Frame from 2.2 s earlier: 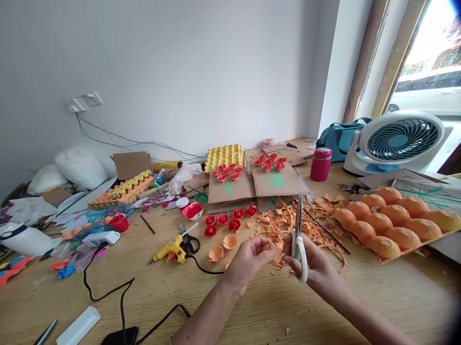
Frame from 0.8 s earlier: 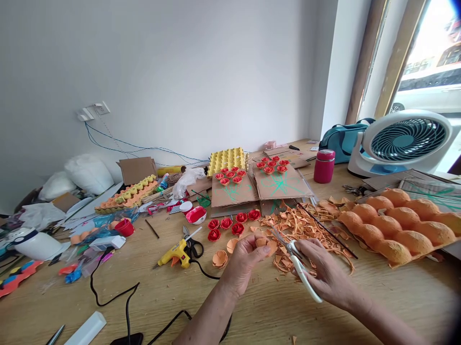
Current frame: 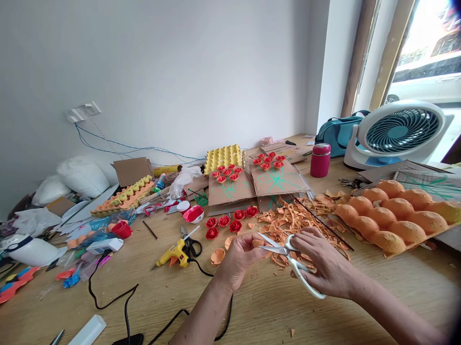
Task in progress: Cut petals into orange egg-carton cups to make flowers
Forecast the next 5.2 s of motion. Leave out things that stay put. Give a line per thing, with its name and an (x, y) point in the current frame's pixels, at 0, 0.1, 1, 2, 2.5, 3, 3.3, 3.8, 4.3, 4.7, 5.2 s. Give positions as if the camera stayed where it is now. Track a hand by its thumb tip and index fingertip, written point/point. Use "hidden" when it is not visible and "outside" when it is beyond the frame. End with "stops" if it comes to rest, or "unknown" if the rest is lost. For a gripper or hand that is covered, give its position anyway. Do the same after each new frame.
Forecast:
white-handled scissors: (287, 252) (287, 252) (288, 257) (291, 241) (285, 248) (282, 248) (282, 249) (284, 251) (285, 254) stops
orange egg-carton cup: (259, 243) (259, 244) (258, 247) (258, 237) (255, 233) (254, 235) (257, 237) (259, 240) (258, 241) (256, 242) (253, 246)
left hand: (274, 251)/(268, 251) (274, 251)/(269, 251) (276, 256)/(267, 258) (263, 236)/(265, 238) (260, 233)/(259, 236) (265, 238)/(266, 239) (268, 239)/(270, 237) (274, 243)/(274, 242) (273, 244)/(274, 244) (271, 246)/(274, 244) (267, 247)/(270, 251)
right hand: (291, 264)/(296, 262) (291, 265)/(297, 263) (291, 273)/(298, 269) (290, 252)/(299, 261) (284, 259)/(294, 267) (285, 262)/(290, 262) (286, 264)/(288, 261) (285, 269)/(289, 264) (287, 272)/(294, 270) (287, 273)/(297, 274) (287, 275)/(296, 276)

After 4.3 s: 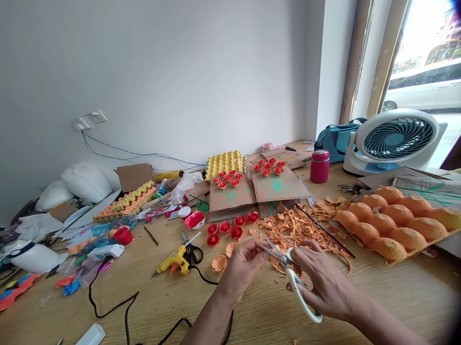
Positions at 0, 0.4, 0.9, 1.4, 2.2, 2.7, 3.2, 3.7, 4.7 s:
white-handled scissors: (286, 261) (286, 263) (285, 264) (287, 252) (288, 255) (291, 249) (301, 242) (286, 257) (284, 260)
orange egg-carton cup: (259, 247) (257, 249) (254, 253) (262, 253) (264, 256) (272, 272) (276, 258) (257, 240) (260, 241)
left hand: (273, 251)/(275, 250) (272, 252)/(275, 250) (267, 254)/(271, 258) (268, 253)/(263, 252) (268, 252)/(264, 254) (288, 282)/(282, 260) (288, 276)/(279, 240) (264, 246)/(253, 226) (267, 247)/(257, 232)
right hand: (288, 280)/(295, 277) (289, 281)/(298, 281) (288, 283)/(298, 283) (287, 265)/(296, 275) (289, 269)/(294, 281) (283, 276)/(281, 263) (286, 265)/(287, 252) (292, 263)/(288, 288) (286, 274)/(286, 286)

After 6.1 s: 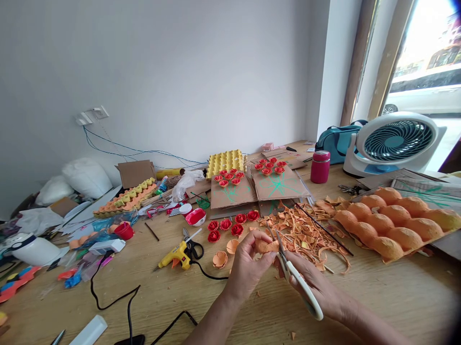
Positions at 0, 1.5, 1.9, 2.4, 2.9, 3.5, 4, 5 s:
white-handled scissors: (287, 265) (287, 263) (286, 261) (290, 251) (301, 242) (297, 244) (288, 245) (286, 258)
orange egg-carton cup: (267, 246) (263, 239) (260, 238) (267, 242) (279, 258) (268, 245) (260, 238) (263, 252)
left hand: (275, 253)/(271, 245) (273, 246)/(260, 230) (270, 245)/(260, 229) (276, 250)/(267, 233) (279, 250)/(273, 251) (269, 244)/(266, 240) (259, 238)/(256, 236) (268, 253)/(264, 248)
right hand: (286, 276)/(284, 280) (285, 276)/(294, 284) (284, 275)/(293, 283) (284, 267)/(287, 270) (287, 262)/(291, 258) (286, 258)/(289, 258) (287, 262)/(288, 262) (292, 273)/(295, 270)

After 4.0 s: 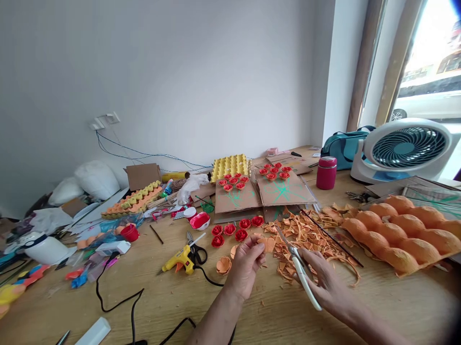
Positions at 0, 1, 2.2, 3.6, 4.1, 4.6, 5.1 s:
white-handled scissors: (294, 253) (293, 267) (294, 270) (293, 259) (297, 254) (298, 253) (292, 260)
orange egg-carton cup: (266, 244) (269, 259) (269, 262) (271, 256) (272, 256) (271, 256) (262, 244)
left hand: (265, 245)/(261, 243) (274, 261)/(270, 255) (279, 267)/(273, 266) (271, 254)/(274, 239) (272, 254)/(277, 247) (274, 257)/(279, 251) (266, 243)/(265, 247)
right hand: (294, 271)/(295, 271) (299, 283)/(302, 280) (300, 289)/(310, 289) (301, 269)/(297, 288) (304, 263)/(298, 280) (303, 262)/(297, 281) (291, 272)/(302, 286)

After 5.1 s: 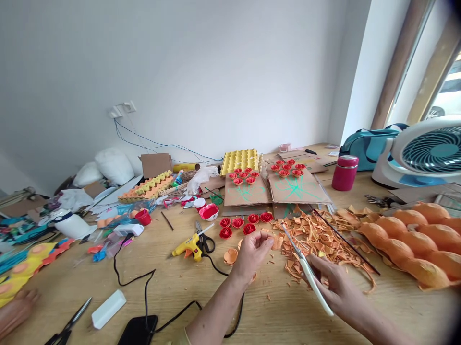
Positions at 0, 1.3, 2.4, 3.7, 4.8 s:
white-handled scissors: (302, 259) (297, 256) (299, 264) (300, 262) (313, 253)
orange egg-carton cup: (272, 240) (273, 243) (276, 248) (274, 247) (283, 258)
left hand: (276, 239)/(275, 243) (285, 245)/(284, 245) (290, 251)/(293, 252) (282, 254)/(279, 249) (290, 258)/(288, 255)
right hand: (300, 271)/(311, 285) (302, 273)/(303, 267) (302, 286)/(309, 284) (299, 276)/(312, 290) (310, 272)/(303, 269)

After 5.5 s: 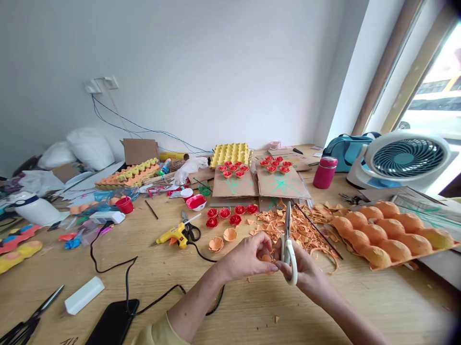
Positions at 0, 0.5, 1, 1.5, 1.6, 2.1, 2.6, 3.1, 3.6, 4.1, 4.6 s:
white-handled scissors: (287, 242) (291, 242) (294, 240) (297, 238) (297, 238) (301, 239) (296, 241) (278, 252) (278, 255) (280, 256) (282, 255)
orange egg-carton cup: (267, 258) (271, 260) (269, 250) (272, 249) (272, 248) (274, 244) (267, 234) (259, 228) (261, 232) (264, 236) (264, 236)
left hand: (281, 271)/(271, 252) (281, 263)/(274, 250) (282, 269)/(280, 242) (284, 269)/(280, 235) (284, 266)/(280, 235) (285, 260)/(278, 234) (275, 243)/(266, 225) (265, 234)/(258, 220) (272, 238)/(263, 224) (277, 243)/(265, 229) (278, 245)/(267, 228)
right hand: (275, 265)/(278, 257) (278, 260)/(279, 255) (279, 258)/(282, 254) (279, 255)/(283, 249) (280, 254)/(283, 249) (282, 253)/(286, 246) (283, 256)/(284, 253) (273, 268)/(276, 266) (274, 269)/(274, 270) (275, 272)/(270, 263) (278, 270)/(277, 269)

